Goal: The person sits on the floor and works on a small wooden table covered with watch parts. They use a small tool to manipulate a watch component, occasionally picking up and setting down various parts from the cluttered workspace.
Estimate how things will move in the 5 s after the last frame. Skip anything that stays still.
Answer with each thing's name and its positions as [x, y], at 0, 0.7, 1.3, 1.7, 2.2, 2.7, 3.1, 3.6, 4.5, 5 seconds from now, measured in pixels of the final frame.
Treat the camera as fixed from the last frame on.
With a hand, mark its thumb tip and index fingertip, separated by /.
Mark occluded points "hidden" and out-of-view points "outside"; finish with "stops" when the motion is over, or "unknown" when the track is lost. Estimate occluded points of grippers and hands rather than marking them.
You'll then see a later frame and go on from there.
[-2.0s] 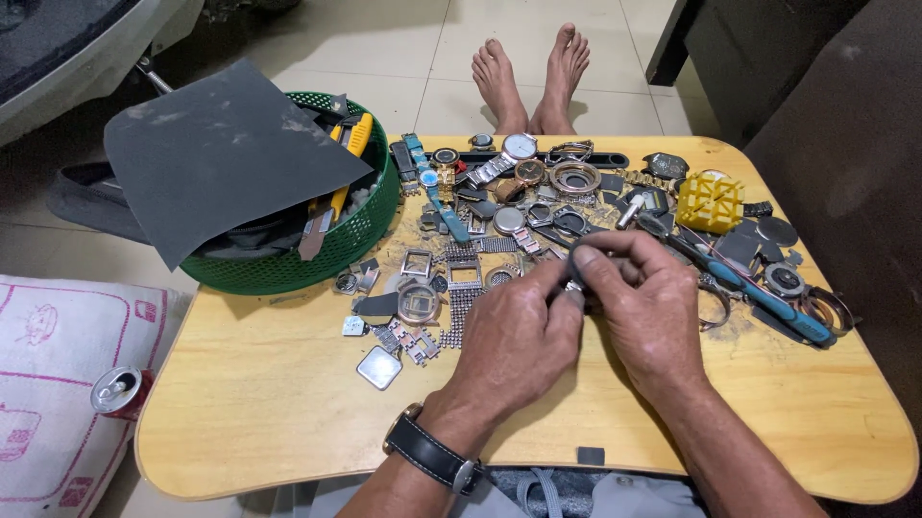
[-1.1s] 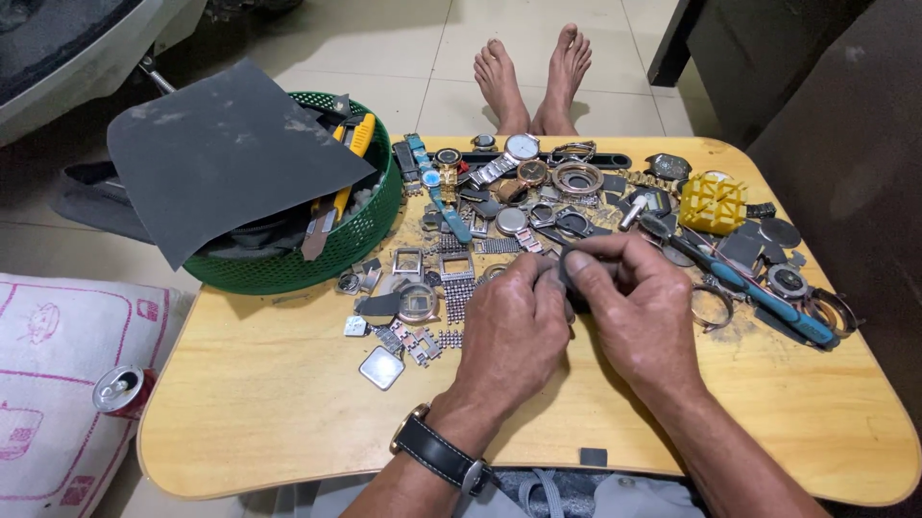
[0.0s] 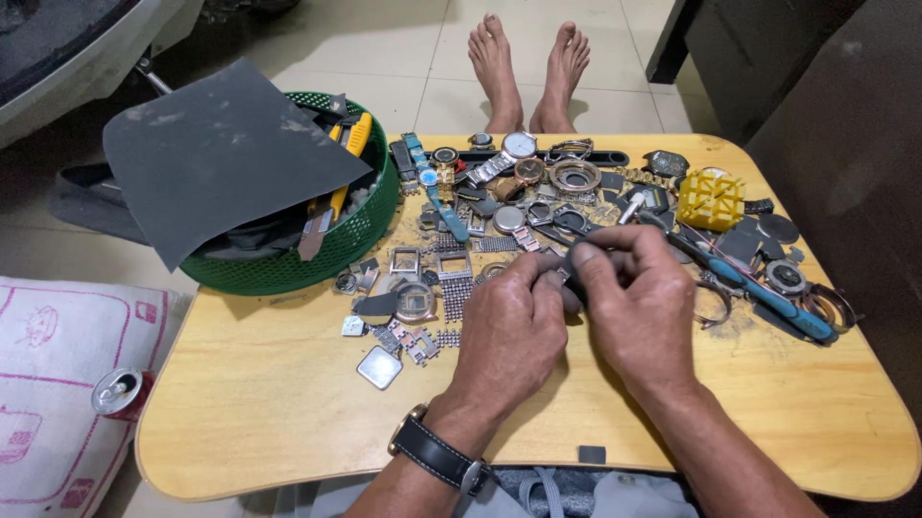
left hand: [547, 283]/[572, 273] [548, 275]/[569, 270] [554, 278]/[571, 275] [552, 283]/[576, 275] [540, 283]/[572, 268] [542, 284]/[562, 265] [543, 284]/[568, 275] [544, 282]/[569, 275] [540, 300]/[539, 227] [527, 298]/[523, 225]
right hand: [584, 252]/[591, 239] [586, 255]/[595, 244] [581, 255]/[587, 240] [570, 258]/[578, 247] [574, 257]/[580, 243] [572, 261]/[575, 251] [579, 258]/[581, 250] [581, 255]/[581, 244] [570, 264]/[573, 252] [572, 268]/[570, 257]

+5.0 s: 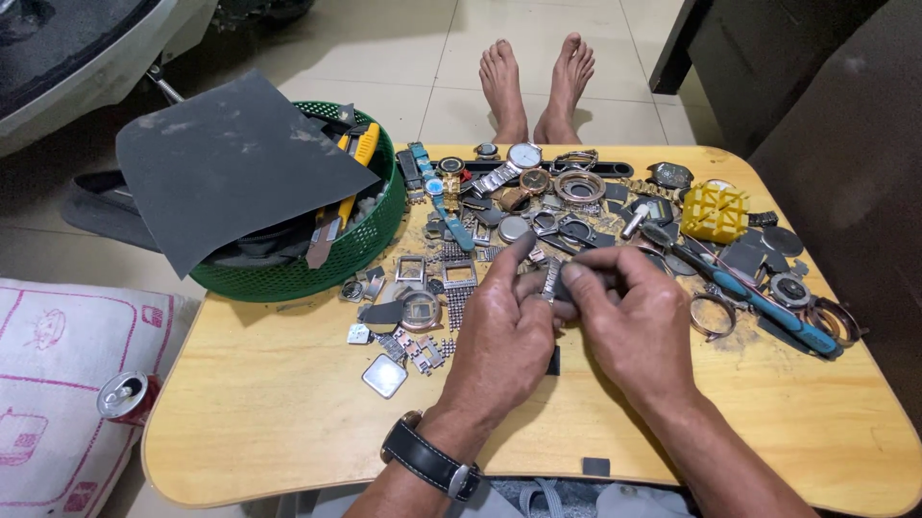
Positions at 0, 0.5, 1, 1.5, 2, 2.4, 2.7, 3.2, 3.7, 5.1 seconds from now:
small dark sandpaper piece: [563, 281] [563, 280] [555, 283] [567, 271] [561, 275] [566, 275] [562, 278] [564, 281] [571, 274] [583, 268]
left hand: [531, 304]/[527, 231] [526, 305]/[525, 236] [532, 304]/[530, 233] [536, 312]/[540, 230] [542, 288]/[541, 244] [553, 288]/[566, 272] [543, 280]/[563, 274] [541, 279]/[563, 273] [547, 289]/[560, 283] [581, 276]/[559, 285]
right hand: [576, 274]/[573, 263] [568, 270]/[573, 259] [570, 270]/[570, 259] [577, 259]/[575, 247] [572, 264]/[574, 253] [578, 264]/[577, 248] [572, 268]/[579, 251] [566, 275]/[571, 254] [578, 262]/[586, 248] [582, 265]/[586, 241]

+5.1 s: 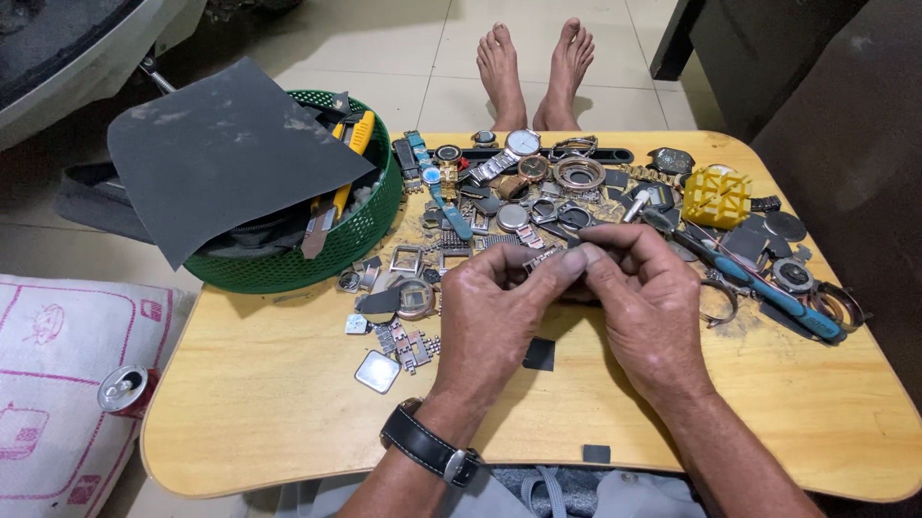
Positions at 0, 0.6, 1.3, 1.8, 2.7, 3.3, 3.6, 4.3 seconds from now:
small dark sandpaper piece: [582, 256] [583, 251] [573, 260] [555, 271] [558, 268] stops
silver metal link watch band: [542, 259] [535, 269] [535, 256] [545, 260] [554, 265] [560, 269] hidden hidden
left hand: [580, 264]/[557, 273] [570, 274]/[548, 262] [528, 251]/[530, 241] [531, 269]/[552, 265] [549, 289]/[573, 269] [548, 284]/[574, 276] [550, 283]/[572, 269] [551, 290]/[578, 271]
right hand: [580, 253]/[585, 229] [597, 245]/[609, 222] [580, 255]/[584, 230] [562, 258]/[570, 242] [568, 256]/[587, 229] [574, 244]/[574, 230] [576, 242]/[583, 238] [574, 244]/[586, 245]

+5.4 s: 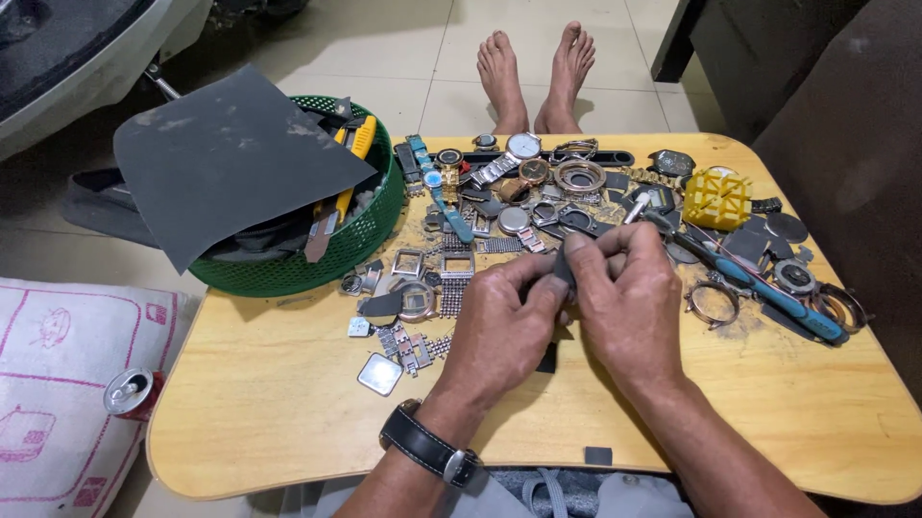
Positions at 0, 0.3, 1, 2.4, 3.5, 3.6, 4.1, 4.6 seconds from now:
right hand: [587, 240]/[597, 246] [593, 242]/[600, 229] [579, 239]/[579, 228] [574, 234]/[578, 231] [586, 237]/[591, 222] [581, 235]/[585, 216] [586, 243]/[583, 239] [590, 242]/[589, 233]

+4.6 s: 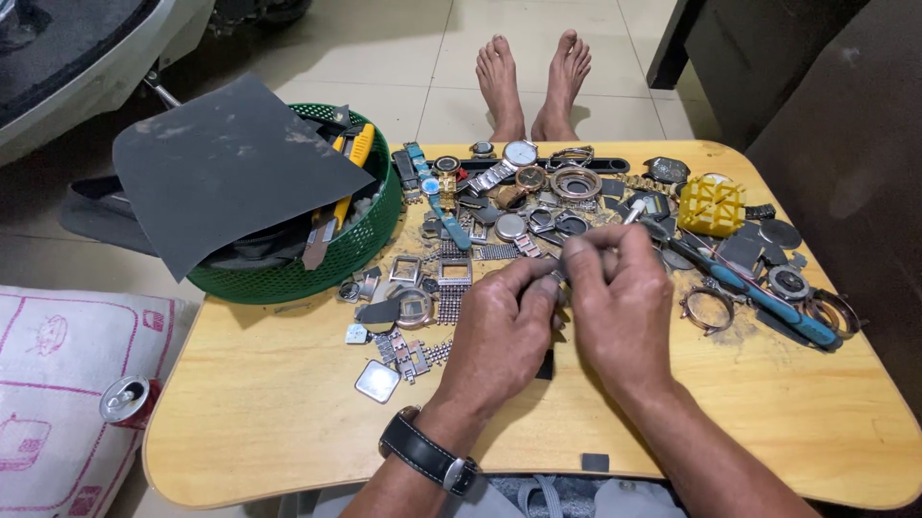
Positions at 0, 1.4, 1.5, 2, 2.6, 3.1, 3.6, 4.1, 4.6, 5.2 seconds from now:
small dark sandpaper piece: [563, 263] [563, 262] [569, 253] [546, 270] [560, 266] [583, 267] [550, 263] [560, 257] [562, 266] [556, 271]
right hand: [587, 248]/[586, 238] [580, 241]/[579, 234] [586, 232]/[586, 226] [555, 250]/[570, 248] [569, 252]/[581, 240] [556, 251]/[567, 242] [557, 248]/[574, 248] [570, 239]/[568, 242] [581, 245]/[573, 242] [571, 248]/[579, 241]

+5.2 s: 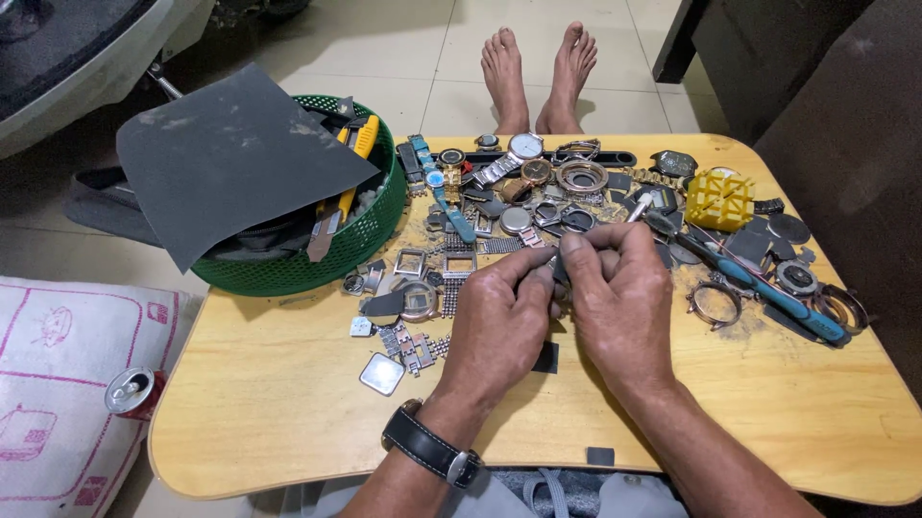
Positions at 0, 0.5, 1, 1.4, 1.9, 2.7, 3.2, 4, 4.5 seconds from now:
small dark sandpaper piece: [560, 265] [560, 263] [566, 256] [558, 261] [565, 252] [565, 251] [566, 251] [557, 257] [574, 244]
left hand: [539, 278]/[565, 260] [539, 278]/[566, 263] [543, 279]/[562, 264] [540, 279]/[562, 265] [543, 283]/[566, 266] [544, 282]/[568, 278] [554, 277]/[573, 274] [541, 266]/[565, 272] [527, 263]/[549, 264]
right hand: [575, 242]/[583, 235] [578, 237]/[583, 232] [582, 237]/[589, 226] [575, 240]/[579, 231] [582, 231]/[586, 224] [582, 233]/[586, 225] [582, 230]/[591, 231] [567, 239]/[582, 234] [590, 227]/[609, 209]

